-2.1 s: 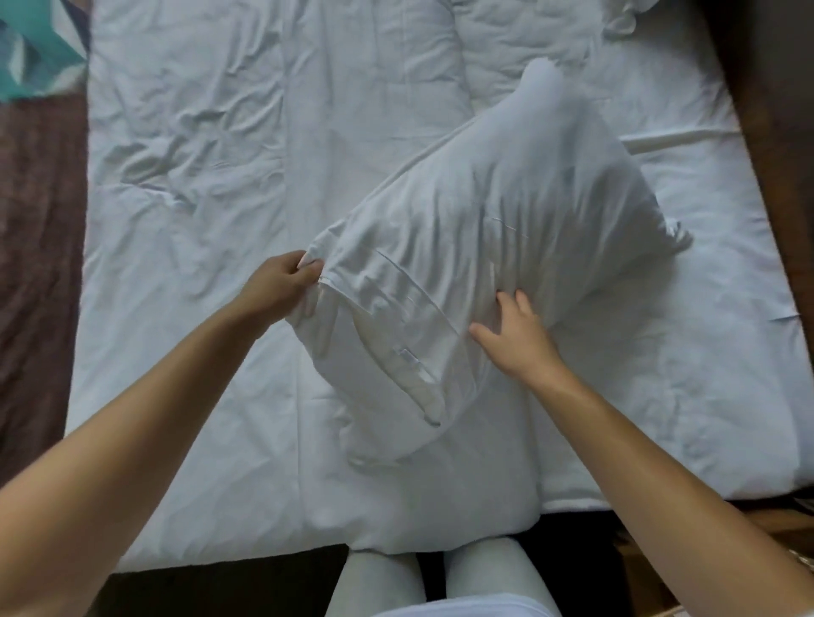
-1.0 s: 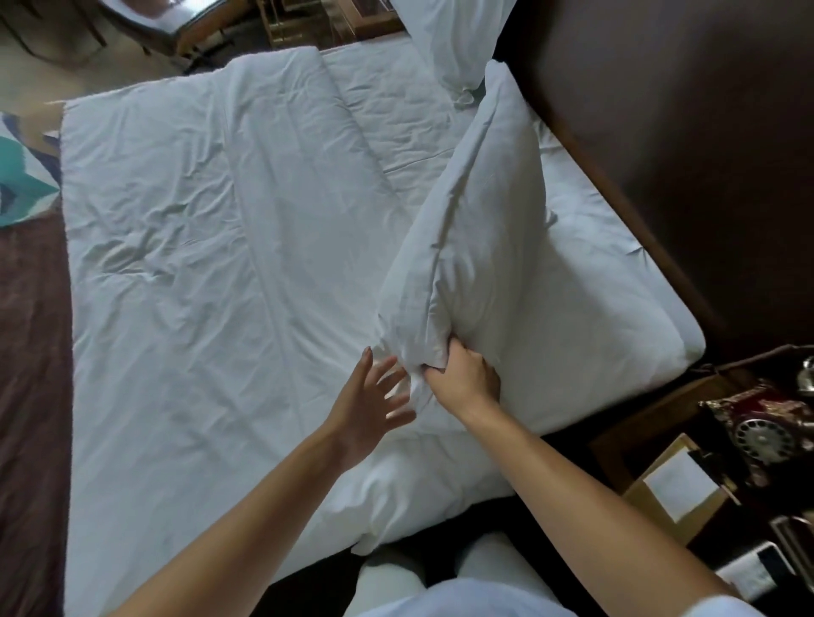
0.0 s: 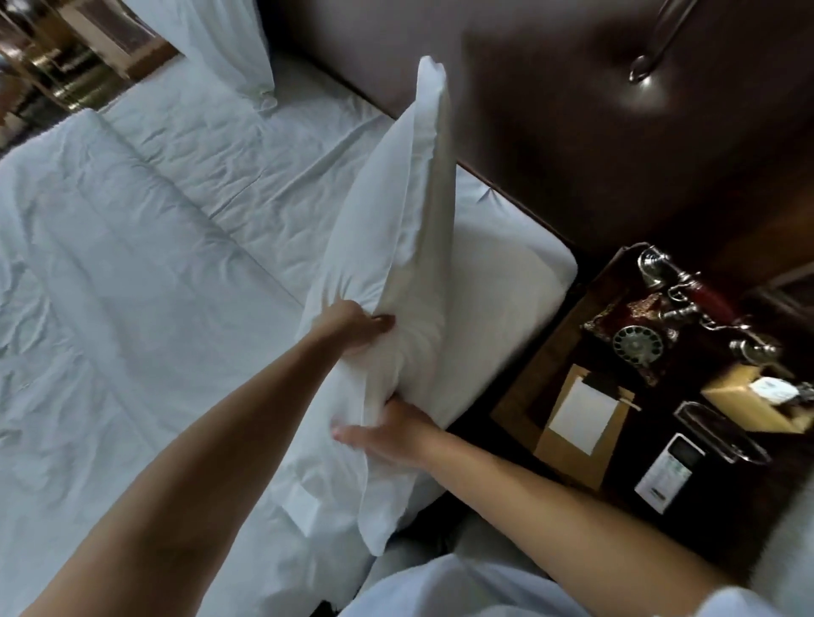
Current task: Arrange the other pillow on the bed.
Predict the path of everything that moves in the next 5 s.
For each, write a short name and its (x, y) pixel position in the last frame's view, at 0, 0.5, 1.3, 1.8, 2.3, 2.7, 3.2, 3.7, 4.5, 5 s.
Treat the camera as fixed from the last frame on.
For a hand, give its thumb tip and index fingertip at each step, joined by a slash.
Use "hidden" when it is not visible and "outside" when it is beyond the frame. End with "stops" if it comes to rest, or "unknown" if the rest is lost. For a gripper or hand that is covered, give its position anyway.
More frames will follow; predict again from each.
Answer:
white pillow: (382, 293) (372, 323) (441, 269) (509, 236) (479, 232) (508, 226) (540, 204) (532, 200) (491, 146) (458, 142)
left hand: (394, 317)/(359, 333) (375, 338)/(341, 344) (386, 236)/(370, 273) (502, 248)/(481, 303) (471, 207)/(432, 241) (461, 166)/(441, 192) (502, 164)/(486, 210) (518, 185)/(489, 217) (490, 104)/(468, 140) (445, 114)/(437, 151)
right hand: (331, 431)/(361, 417) (305, 473)/(364, 436) (478, 313)/(468, 294) (637, 311)/(636, 312) (573, 363)/(582, 324) (644, 314)/(633, 295) (699, 288)/(711, 272) (637, 288)/(676, 274) (604, 233)/(613, 227) (567, 223)/(572, 223)

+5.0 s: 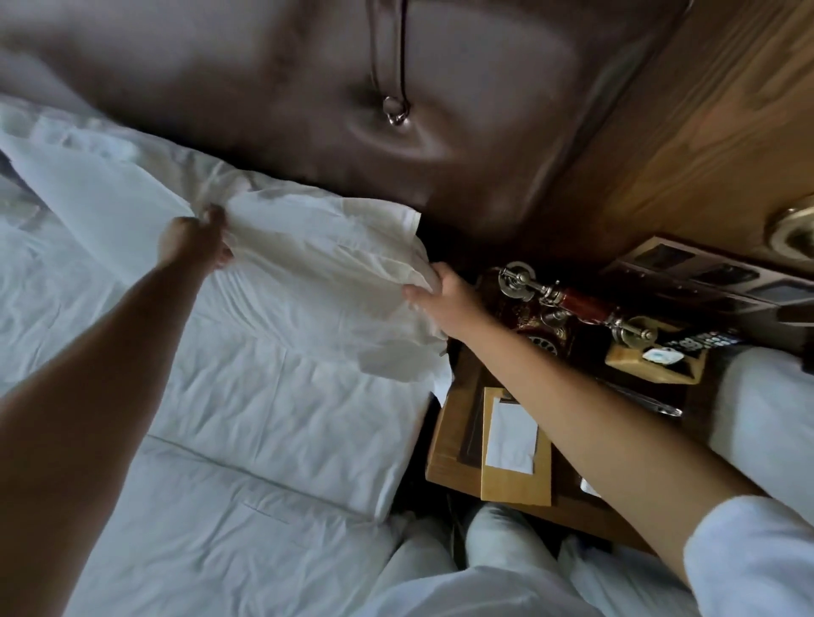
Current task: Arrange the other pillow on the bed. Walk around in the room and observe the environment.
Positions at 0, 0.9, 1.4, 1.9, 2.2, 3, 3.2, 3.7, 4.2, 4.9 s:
white pillow: (235, 248) (301, 312) (301, 312) (301, 312) (301, 312) hidden hidden hidden hidden hidden
left hand: (211, 207)/(227, 249) (223, 278)/(214, 272) outside unknown
right hand: (404, 290)/(413, 279) (483, 287)/(497, 202) unknown

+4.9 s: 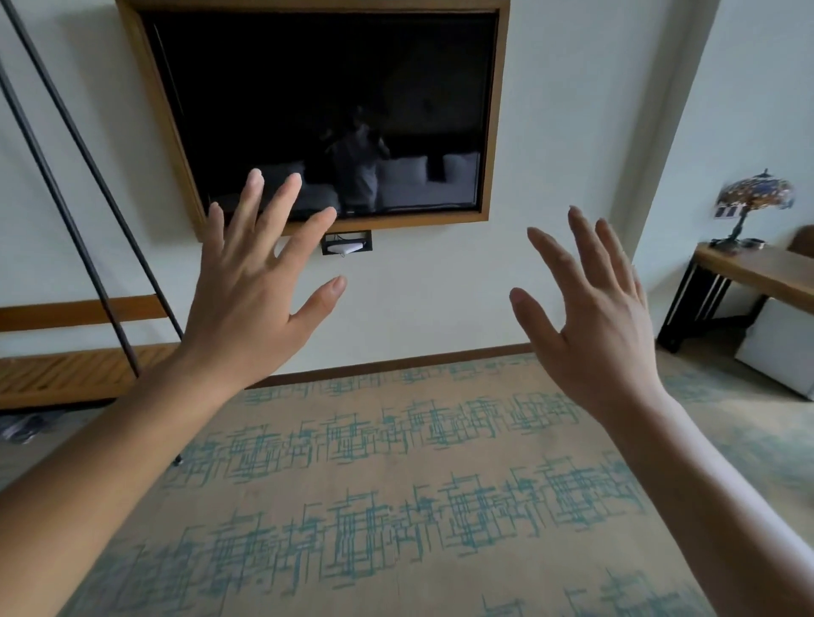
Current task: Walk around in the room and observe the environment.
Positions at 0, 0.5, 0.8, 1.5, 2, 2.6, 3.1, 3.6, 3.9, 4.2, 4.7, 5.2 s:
left hand: (336, 276)/(322, 212) (403, 215)/(399, 184) (454, 210)/(456, 182) (636, 191)/(645, 166) (739, 200)/(754, 183) outside outside outside outside outside outside outside
right hand: (522, 289)/(539, 229) (501, 240)/(515, 207) (532, 228)/(548, 202) (715, 214)/(741, 194) (809, 231)/outside outside outside outside outside outside outside outside

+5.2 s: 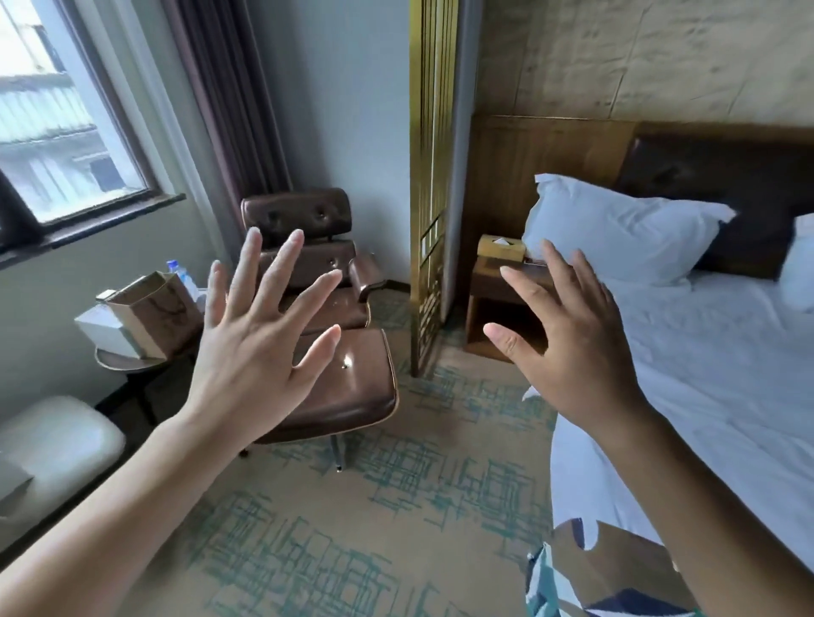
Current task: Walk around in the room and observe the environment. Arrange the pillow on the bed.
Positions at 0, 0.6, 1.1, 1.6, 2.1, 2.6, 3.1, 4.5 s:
white pillow: (623, 233) (623, 233) (623, 233) (623, 233) (623, 233) (623, 233) (623, 233) (619, 251)
left hand: (331, 330)/(328, 277) (464, 219)/(469, 185) (543, 149)/(546, 124) (546, 134)/(553, 114) (554, 121)/(559, 106) (573, 116)/(576, 104) (572, 128)/(575, 121) (571, 186)/(562, 187)
right hand: (495, 322)/(509, 268) (571, 233)/(599, 203) (614, 171)/(638, 150) (601, 149)/(623, 132) (599, 135)/(619, 122) (618, 127)/(633, 117) (614, 137)/(628, 131) (605, 197)/(606, 195)

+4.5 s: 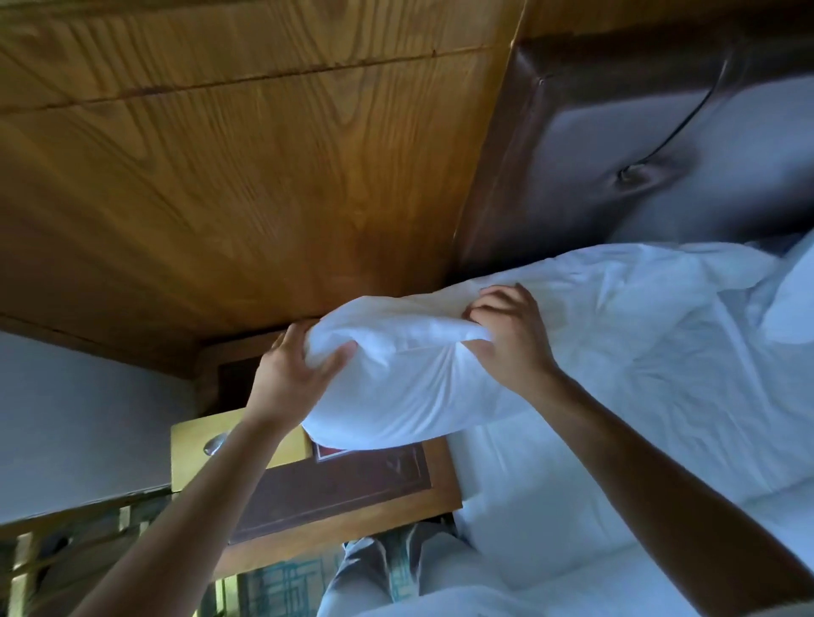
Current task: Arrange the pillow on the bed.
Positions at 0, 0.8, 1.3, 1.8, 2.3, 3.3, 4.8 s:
white pillow: (509, 343) (512, 356) (512, 370) (528, 348) (548, 334) (680, 317) (631, 308)
left hand: (353, 345)/(325, 338) (350, 387)/(327, 355) (350, 467)/(338, 417) (390, 423)/(354, 364) (419, 429)/(368, 369) (645, 351)/(613, 291) (526, 285)/(501, 260)
right hand: (474, 338)/(474, 330) (577, 334)/(592, 336) (540, 339)/(540, 370) (556, 327)/(562, 346) (575, 315)/(578, 327) (782, 263)/(776, 267) (692, 260)/(687, 272)

